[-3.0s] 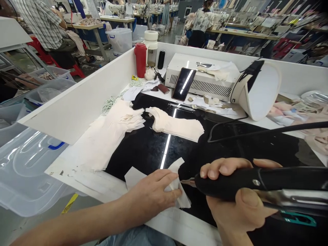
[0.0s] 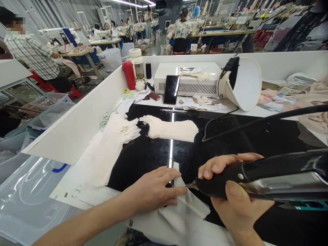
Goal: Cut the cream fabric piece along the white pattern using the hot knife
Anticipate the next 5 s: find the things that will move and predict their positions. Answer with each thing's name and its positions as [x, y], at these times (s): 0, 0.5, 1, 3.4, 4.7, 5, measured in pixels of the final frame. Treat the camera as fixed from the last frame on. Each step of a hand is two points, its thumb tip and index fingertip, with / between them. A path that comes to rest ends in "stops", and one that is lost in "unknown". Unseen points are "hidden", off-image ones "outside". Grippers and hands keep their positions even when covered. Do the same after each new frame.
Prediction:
black corded hot knife: [261, 179] [251, 170] [243, 162] hidden hidden hidden
right hand: [224, 177]/[240, 158] [216, 167]/[230, 153] [213, 160]/[230, 147] unknown

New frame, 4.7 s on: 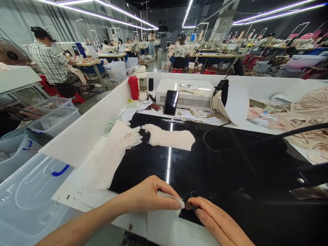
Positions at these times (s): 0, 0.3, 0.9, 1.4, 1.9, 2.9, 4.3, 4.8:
white pattern with cream fabric piece: [177, 202] [178, 202] [177, 203] [177, 204] [178, 203] [178, 206] [169, 191] [179, 188]
left hand: [181, 208]/[184, 208] [179, 208]/[181, 208] [177, 208]/[182, 210] [179, 208]/[181, 213] [179, 209]/[180, 212] [179, 210]/[181, 215] [173, 192]/[174, 191] [181, 195]/[184, 192]

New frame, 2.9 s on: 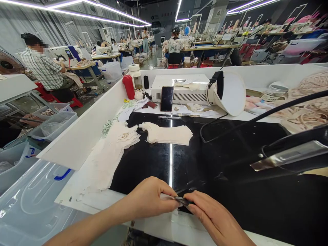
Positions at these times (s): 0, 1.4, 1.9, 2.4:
white pattern with cream fabric piece: [178, 200] [168, 187] [177, 183] [169, 154]
left hand: [179, 205]/[181, 209] [172, 187]/[173, 186] [179, 190]/[182, 186] [152, 138]/[152, 141]

